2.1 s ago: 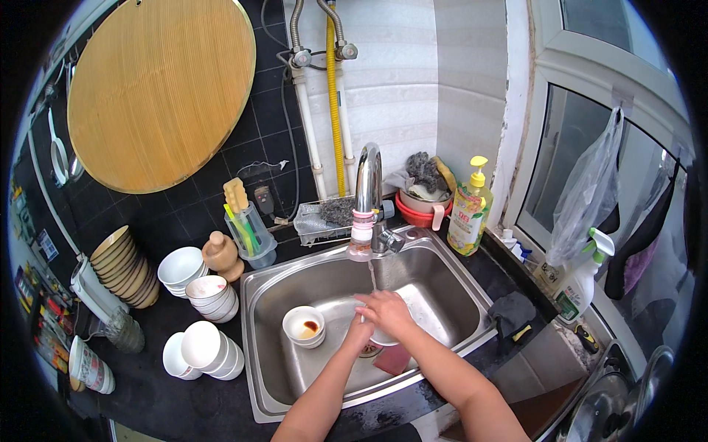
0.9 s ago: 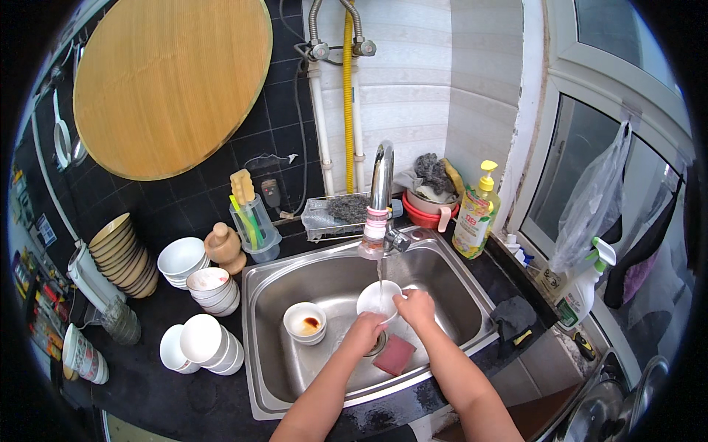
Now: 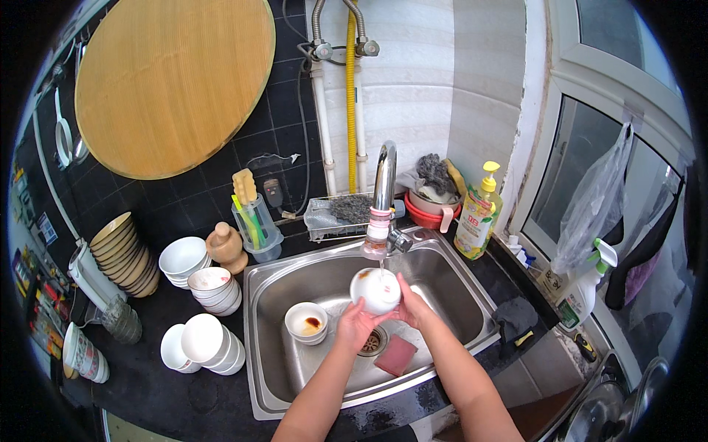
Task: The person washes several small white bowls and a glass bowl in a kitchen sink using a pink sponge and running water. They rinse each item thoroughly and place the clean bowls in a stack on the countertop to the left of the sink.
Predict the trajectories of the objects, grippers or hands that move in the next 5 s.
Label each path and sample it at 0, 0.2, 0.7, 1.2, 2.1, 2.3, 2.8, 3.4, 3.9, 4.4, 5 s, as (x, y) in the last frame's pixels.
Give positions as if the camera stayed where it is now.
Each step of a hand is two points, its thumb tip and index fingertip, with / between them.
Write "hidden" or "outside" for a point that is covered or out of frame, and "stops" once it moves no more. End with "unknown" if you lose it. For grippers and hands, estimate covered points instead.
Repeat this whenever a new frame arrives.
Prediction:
white bowl with red flower pattern: (375, 291) (368, 288) (382, 284) (374, 299) (382, 316) (383, 315) (359, 296) (318, 315) (206, 289) (172, 335) (185, 340)
left hand: (362, 299)/(374, 291) (345, 294)/(362, 286) (365, 299)/(364, 296) (368, 306)/(355, 295) (370, 312)/(377, 319) (372, 311)/(368, 302) (349, 310)/(347, 280) (303, 335)/(298, 303) (183, 294)/(177, 277) (160, 337)/(157, 340) (171, 337)/(162, 337)
right hand: (398, 276)/(382, 288) (388, 285)/(379, 284) (389, 287)/(387, 277) (381, 323)/(373, 305) (404, 306)/(402, 301) (400, 309)/(401, 302) (381, 304)/(375, 303) (374, 311)/(369, 309) (361, 318)/(356, 314) (336, 324)/(332, 320) (322, 342)/(322, 326)

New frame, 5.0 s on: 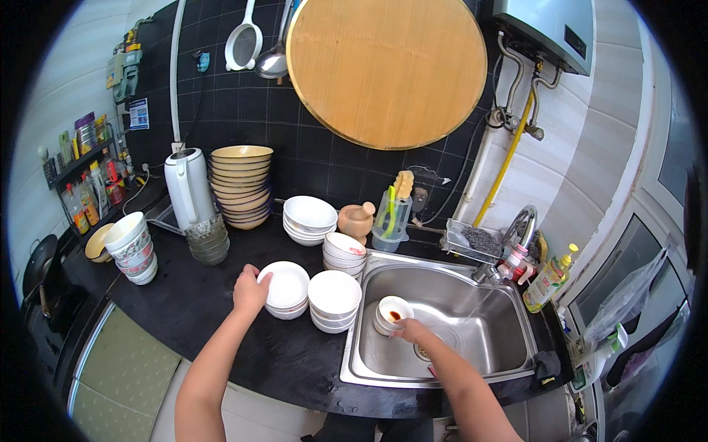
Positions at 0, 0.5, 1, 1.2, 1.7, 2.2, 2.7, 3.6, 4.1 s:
white bowl with red flower pattern: (394, 313) (404, 302) (455, 320) (459, 318) (466, 317) (465, 318) (463, 316) (457, 305) (458, 307)
left hand: (268, 278)/(256, 274) (264, 256)/(252, 244) (378, 273)/(383, 260) (423, 296)/(426, 292) (448, 315)/(448, 311) (456, 317)/(454, 318) (457, 323)/(453, 320) (436, 306)/(446, 310) (446, 309)/(446, 315)
right hand: (391, 335)/(395, 322) (410, 310)/(410, 311) (470, 315)/(467, 322) (475, 314)/(476, 320) (480, 314)/(477, 316) (477, 312)/(467, 318) (461, 310)/(467, 303) (467, 311)/(462, 299) (460, 315)/(458, 306)

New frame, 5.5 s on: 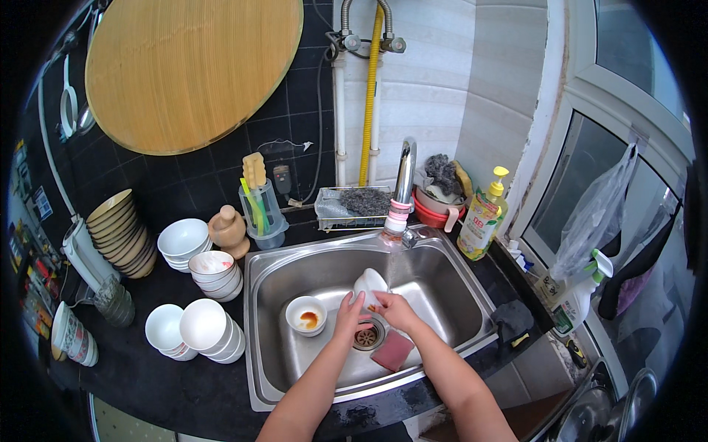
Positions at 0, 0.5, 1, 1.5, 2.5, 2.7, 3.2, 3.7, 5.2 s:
white bowl with red flower pattern: (370, 288) (371, 297) (358, 292) (370, 292) (368, 291) (371, 299) (365, 295) (374, 307) (380, 299)
left hand: (362, 298)/(355, 298) (355, 301)/(355, 300) (348, 298)/(337, 292) (367, 302)/(353, 295) (371, 309)/(348, 292) (370, 312)/(349, 296) (370, 314)/(348, 296) (364, 318)/(358, 304) (375, 326)/(379, 313)
right hand: (376, 309)/(367, 296) (376, 329)/(358, 309) (371, 316)/(366, 297) (371, 301)/(380, 304) (370, 305)/(380, 305) (376, 300)/(389, 298) (371, 308)/(384, 306) (377, 294)/(389, 290) (399, 296)/(399, 299)

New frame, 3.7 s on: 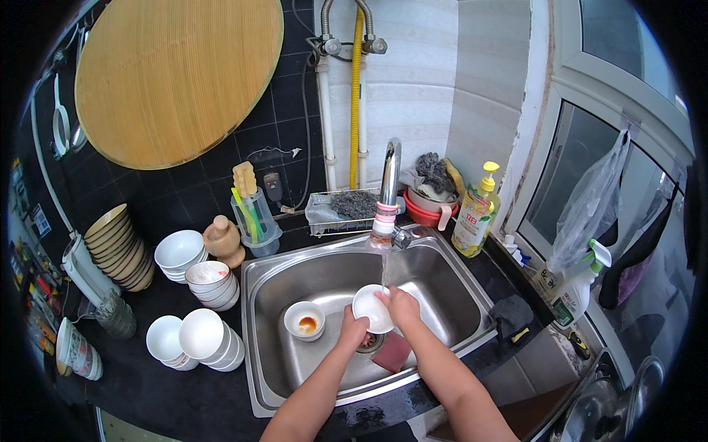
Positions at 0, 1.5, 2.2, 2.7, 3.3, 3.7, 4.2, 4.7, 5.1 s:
white bowl with red flower pattern: (374, 308) (379, 300) (377, 292) (363, 285) (373, 281) (365, 294) (370, 299) (364, 293) (372, 299)
left hand: (364, 321)/(357, 306) (375, 327)/(378, 315) (371, 306)/(375, 309) (345, 295)/(360, 293) (360, 301)/(373, 303) (356, 296)/(349, 298) (358, 302)/(348, 297) (360, 303)/(341, 287) (361, 305)/(354, 301)
right hand: (376, 296)/(388, 291) (398, 297)/(399, 300) (370, 292)/(383, 275) (385, 277)/(373, 286) (394, 276)/(386, 271) (368, 310)/(362, 302) (373, 327)/(359, 314) (371, 306)/(389, 294) (392, 291)/(396, 282)

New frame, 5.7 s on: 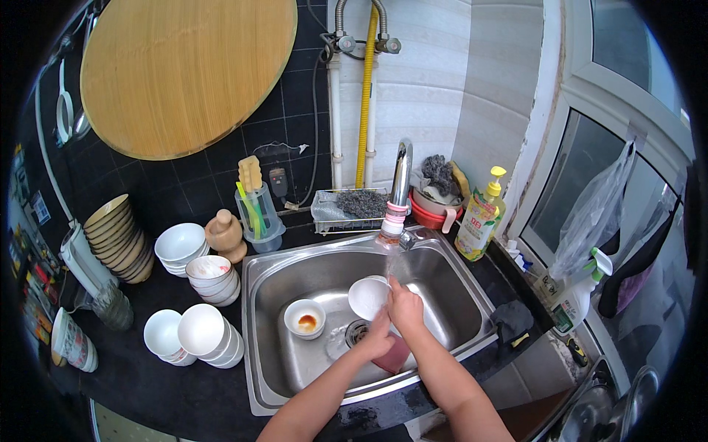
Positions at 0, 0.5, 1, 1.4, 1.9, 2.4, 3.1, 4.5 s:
white bowl with red flower pattern: (370, 297) (381, 292) (377, 318) (381, 304) (392, 281) (361, 286) (351, 301) (161, 303)
left hand: (391, 335)/(389, 303) (380, 321)/(370, 296) (364, 317)/(375, 332) (375, 304)/(368, 305) (382, 295)/(381, 266) (349, 295)/(347, 282) (345, 305)/(334, 277) (145, 310)/(150, 306)
right hand: (392, 292)/(392, 279) (402, 292)/(403, 281) (394, 314)/(398, 324) (394, 310)/(397, 314) (396, 284)/(395, 283) (386, 285)/(390, 282) (365, 305)/(363, 306) (334, 321)/(330, 316)

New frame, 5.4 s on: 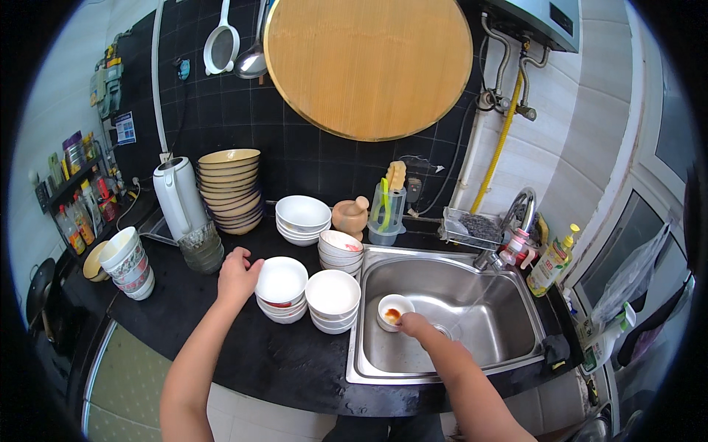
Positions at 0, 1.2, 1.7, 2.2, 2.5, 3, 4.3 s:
white bowl with red flower pattern: (395, 311) (467, 304) (468, 297) (472, 296) (461, 305) (458, 299) (468, 309)
left hand: (259, 263)/(246, 257) (443, 303)/(442, 300) (453, 303)/(449, 299) (457, 299)/(457, 296) (455, 296)/(457, 295) (460, 303)/(459, 298) (467, 320)/(467, 316)
right hand: (397, 329)/(398, 326) (485, 303)/(482, 306) (486, 300)/(481, 301) (481, 302)/(478, 305) (474, 307)/(468, 311) (472, 297)/(460, 300) (465, 302)/(469, 294)

